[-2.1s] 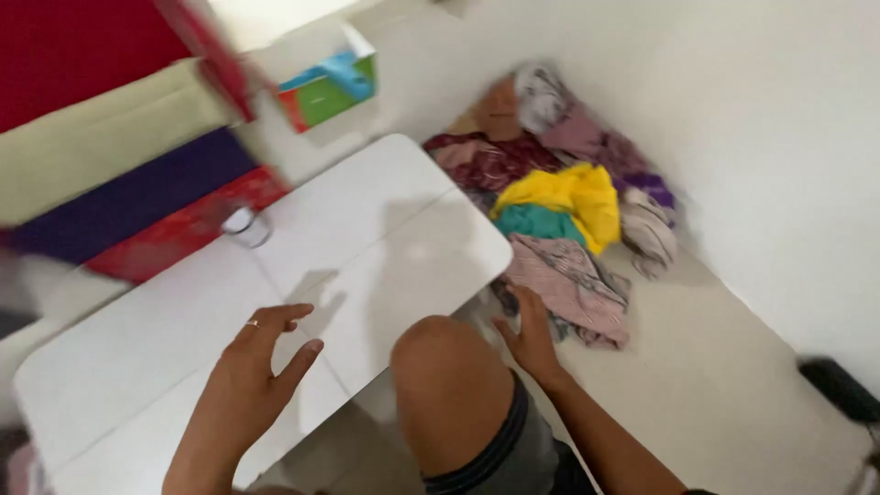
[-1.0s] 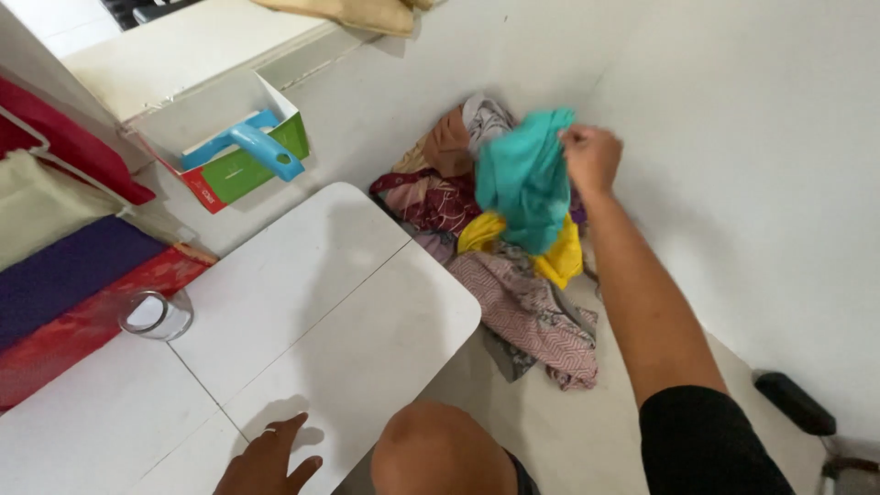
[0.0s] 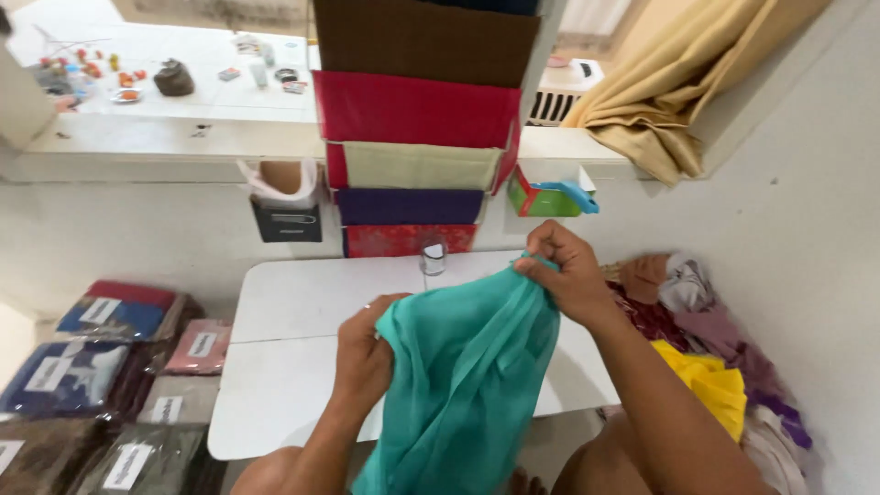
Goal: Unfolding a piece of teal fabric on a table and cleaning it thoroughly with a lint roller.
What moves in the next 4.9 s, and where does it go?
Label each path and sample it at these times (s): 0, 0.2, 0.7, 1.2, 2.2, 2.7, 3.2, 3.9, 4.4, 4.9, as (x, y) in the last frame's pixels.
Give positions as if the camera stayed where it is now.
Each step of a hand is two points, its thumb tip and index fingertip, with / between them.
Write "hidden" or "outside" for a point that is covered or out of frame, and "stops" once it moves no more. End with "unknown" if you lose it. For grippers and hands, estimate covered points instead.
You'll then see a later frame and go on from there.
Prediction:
teal fabric: (461, 378) (429, 361) (409, 345) (433, 358) (423, 363) (429, 363) (436, 351) (454, 331) (468, 333) (437, 331)
left hand: (400, 323)/(418, 299) (333, 300)/(362, 322) (325, 292)/(323, 318) (422, 340)/(432, 290) (410, 306)/(415, 319) (405, 329)/(394, 333) (385, 310)/(396, 302) (307, 295)/(310, 285) (283, 294)/(288, 286) (232, 274)/(225, 271)
right hand: (520, 268)/(533, 257) (507, 260)/(505, 240) (498, 262)/(495, 255) (458, 301)/(465, 294) (442, 304)/(446, 303) (474, 323)/(470, 317) (498, 259)/(496, 268) (641, 245)/(633, 248) unknown

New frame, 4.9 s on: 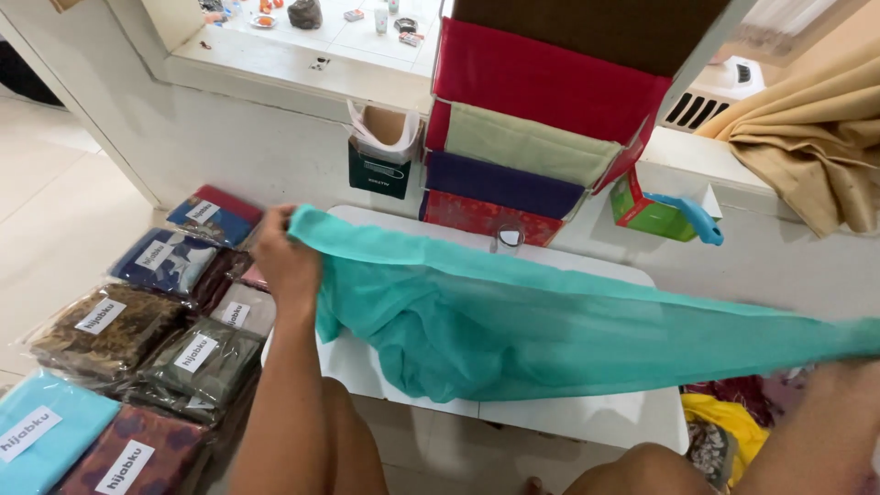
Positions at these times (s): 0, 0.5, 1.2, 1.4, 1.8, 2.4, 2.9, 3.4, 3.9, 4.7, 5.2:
teal fabric: (495, 323) (458, 344) (497, 322) (536, 330) (538, 336) (494, 310) (502, 346) (491, 340) (474, 348) (480, 349) (481, 350)
left hand: (310, 218)/(304, 213) (438, 281)/(452, 272) (375, 228)/(384, 218) (421, 300)/(402, 286) (387, 316)/(380, 311) (372, 246)/(361, 255) (495, 291)/(490, 301) (479, 278)/(466, 299) (470, 279)/(480, 294) (470, 283)/(486, 295) (464, 324)/(473, 323)
right hand: outside/(866, 277) (497, 298)/(514, 298) (621, 309)/(635, 312) (700, 274)/(699, 275) (658, 286)/(659, 300) (655, 260)/(699, 242) (586, 297)/(586, 291) (558, 282)/(554, 279) (501, 277)/(504, 276) (486, 292)/(482, 281) (505, 301)/(495, 291)

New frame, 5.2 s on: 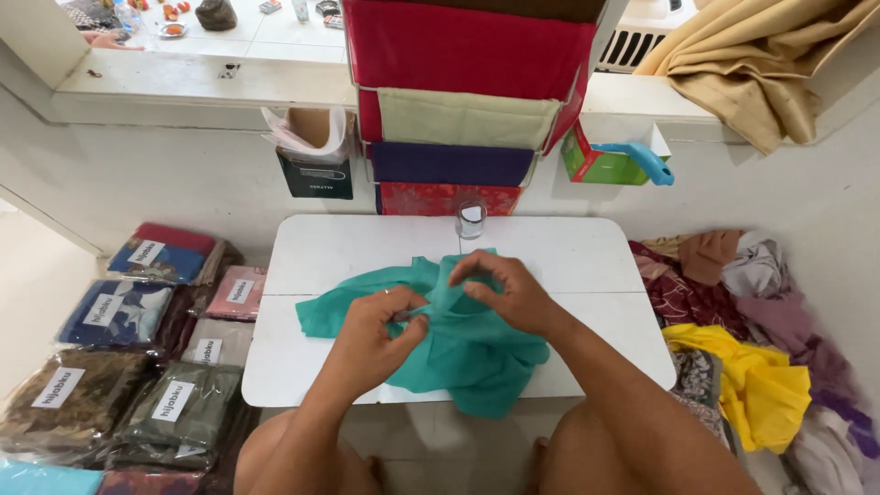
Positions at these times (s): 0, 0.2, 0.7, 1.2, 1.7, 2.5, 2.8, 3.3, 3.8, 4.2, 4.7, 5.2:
teal fabric: (447, 341) (436, 333) (382, 345) (383, 352) (416, 299) (440, 280) (472, 273) (479, 337) (502, 328) (518, 295) (524, 276) (545, 298)
left hand: (422, 319)/(431, 316) (400, 355)/(407, 341) (226, 340)/(236, 322) (143, 349)/(162, 340) (33, 289)/(39, 267) (185, 181)/(205, 168) (257, 179)/(271, 167) (500, 272)/(520, 220) (505, 283)/(497, 234) (434, 277)/(447, 240) (345, 215)/(352, 203) (380, 261)/(376, 243)
right hand: (464, 285)/(453, 276) (452, 309)/(451, 343) (426, 369)/(454, 387) (439, 331)/(471, 341) (559, 258)/(576, 270) (656, 237)/(661, 230) (762, 200)/(749, 195) (520, 284)/(509, 269) (601, 208)/(583, 206) (707, 186)/(706, 177) (797, 181)/(804, 168) (855, 181)/(850, 174)

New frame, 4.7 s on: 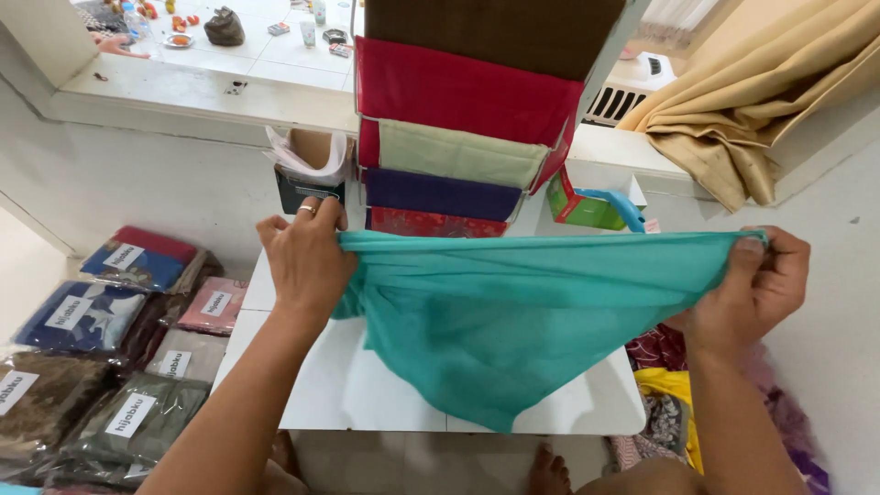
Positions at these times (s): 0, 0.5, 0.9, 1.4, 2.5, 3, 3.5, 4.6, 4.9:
teal fabric: (502, 313) (520, 336) (524, 330) (493, 355) (442, 339) (464, 376) (471, 353) (462, 373) (472, 368)
left hand: (331, 240)/(339, 229) (362, 288)/(359, 270) (315, 249)/(322, 235) (355, 292)/(368, 298) (363, 266)/(374, 248) (453, 341)/(457, 316) (392, 363)/(374, 344) (300, 326)/(287, 321) (316, 344)/(303, 323)
right hand: (749, 245)/(755, 234) (799, 249)/(795, 242) (851, 269)/(825, 275) (673, 245)/(671, 236) (621, 367)/(610, 341) (496, 333)/(493, 333) (590, 307)/(583, 286) (666, 310)/(650, 298) (668, 290)/(664, 273)

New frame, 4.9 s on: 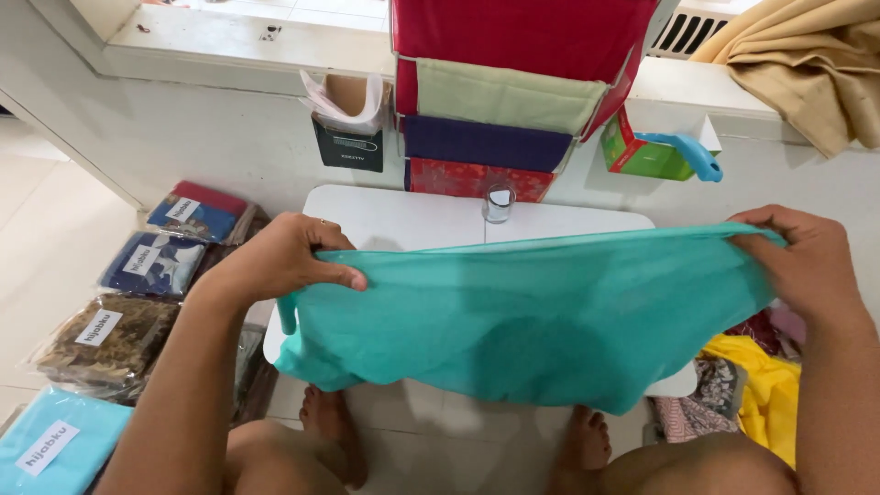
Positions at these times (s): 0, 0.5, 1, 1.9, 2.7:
teal fabric: (516, 319) (517, 310) (492, 327) (504, 332) (497, 322)
left hand: (361, 289)/(348, 269) (313, 252)/(307, 255) (408, 266)/(423, 223) (456, 251)/(457, 220) (423, 200)/(419, 181)
right hand: (741, 244)/(738, 225) (745, 233)/(751, 225) (602, 284)/(619, 228) (541, 264)/(542, 262) (506, 304)/(511, 293)

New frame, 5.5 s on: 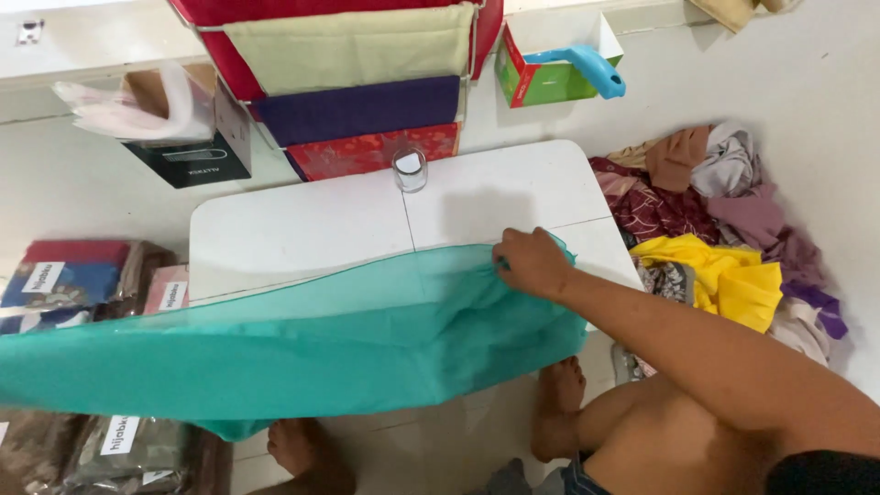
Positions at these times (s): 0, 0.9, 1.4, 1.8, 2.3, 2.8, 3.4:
teal fabric: (330, 344) (328, 358) (399, 343) (391, 330) (377, 324) (367, 317) (381, 316)
right hand: (503, 269)/(504, 260) (516, 253)/(516, 248) (433, 273)/(437, 274) (461, 280)/(459, 262) (503, 243)/(498, 244) (501, 202)/(511, 193) (509, 166)/(502, 177)

